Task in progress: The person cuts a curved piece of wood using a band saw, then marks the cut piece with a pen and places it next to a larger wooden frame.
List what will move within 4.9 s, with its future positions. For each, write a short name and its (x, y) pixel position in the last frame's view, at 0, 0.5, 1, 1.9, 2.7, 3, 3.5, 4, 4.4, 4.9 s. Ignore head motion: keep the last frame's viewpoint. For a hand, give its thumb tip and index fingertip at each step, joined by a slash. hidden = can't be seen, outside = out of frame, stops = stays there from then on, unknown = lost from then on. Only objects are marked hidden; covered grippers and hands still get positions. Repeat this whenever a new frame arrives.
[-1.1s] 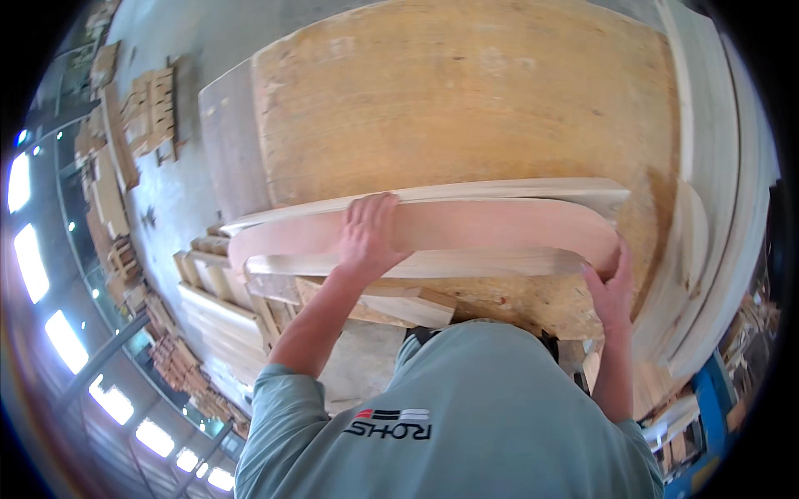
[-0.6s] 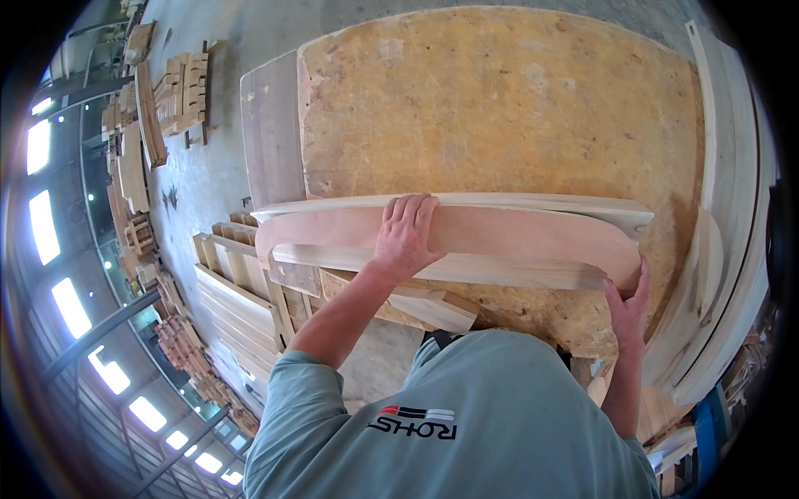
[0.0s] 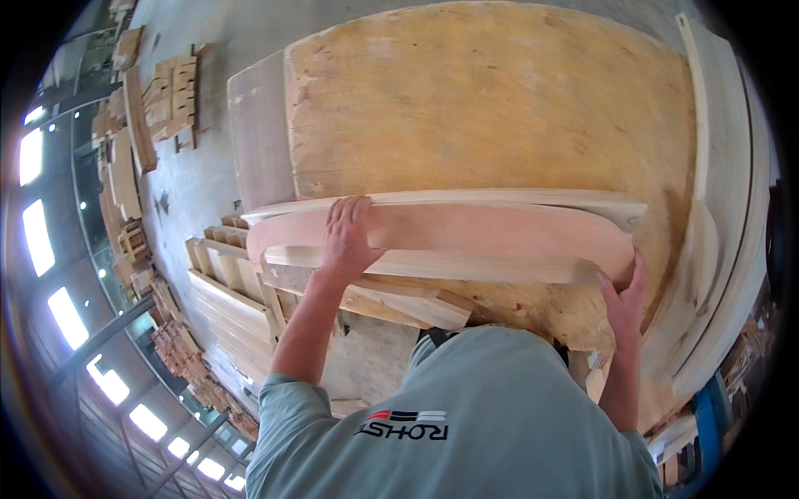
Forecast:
long pinkish curved wooden template: (437, 227) (491, 226) (483, 229) (458, 191) (452, 185) (458, 214) (458, 250) stops
small curved wood strip: hidden hidden hidden (580, 220) (576, 222) (568, 258) (567, 351) (588, 404) (591, 402) (590, 372)
dark pen: hidden hidden hidden (600, 258) (597, 259) (592, 288) (581, 378) (584, 419) (596, 417) (600, 394)
left hand: (382, 246)/(366, 197) (365, 247)/(356, 197) (367, 241)/(355, 194) (378, 224)/(364, 177) (374, 221)/(360, 173) (390, 226)/(377, 192) (534, 341)/(543, 337) (576, 401)/(575, 391) (572, 397)/(565, 391) (565, 355)/(568, 348)
right hand: (603, 277)/(632, 247) (593, 274)/(625, 246) (598, 271)/(629, 241) (593, 245)/(592, 245) (590, 245)/(588, 249) (586, 279)/(582, 280) (574, 368)/(588, 359) (581, 416)/(593, 406) (591, 417)/(600, 406) (588, 403)/(601, 380)

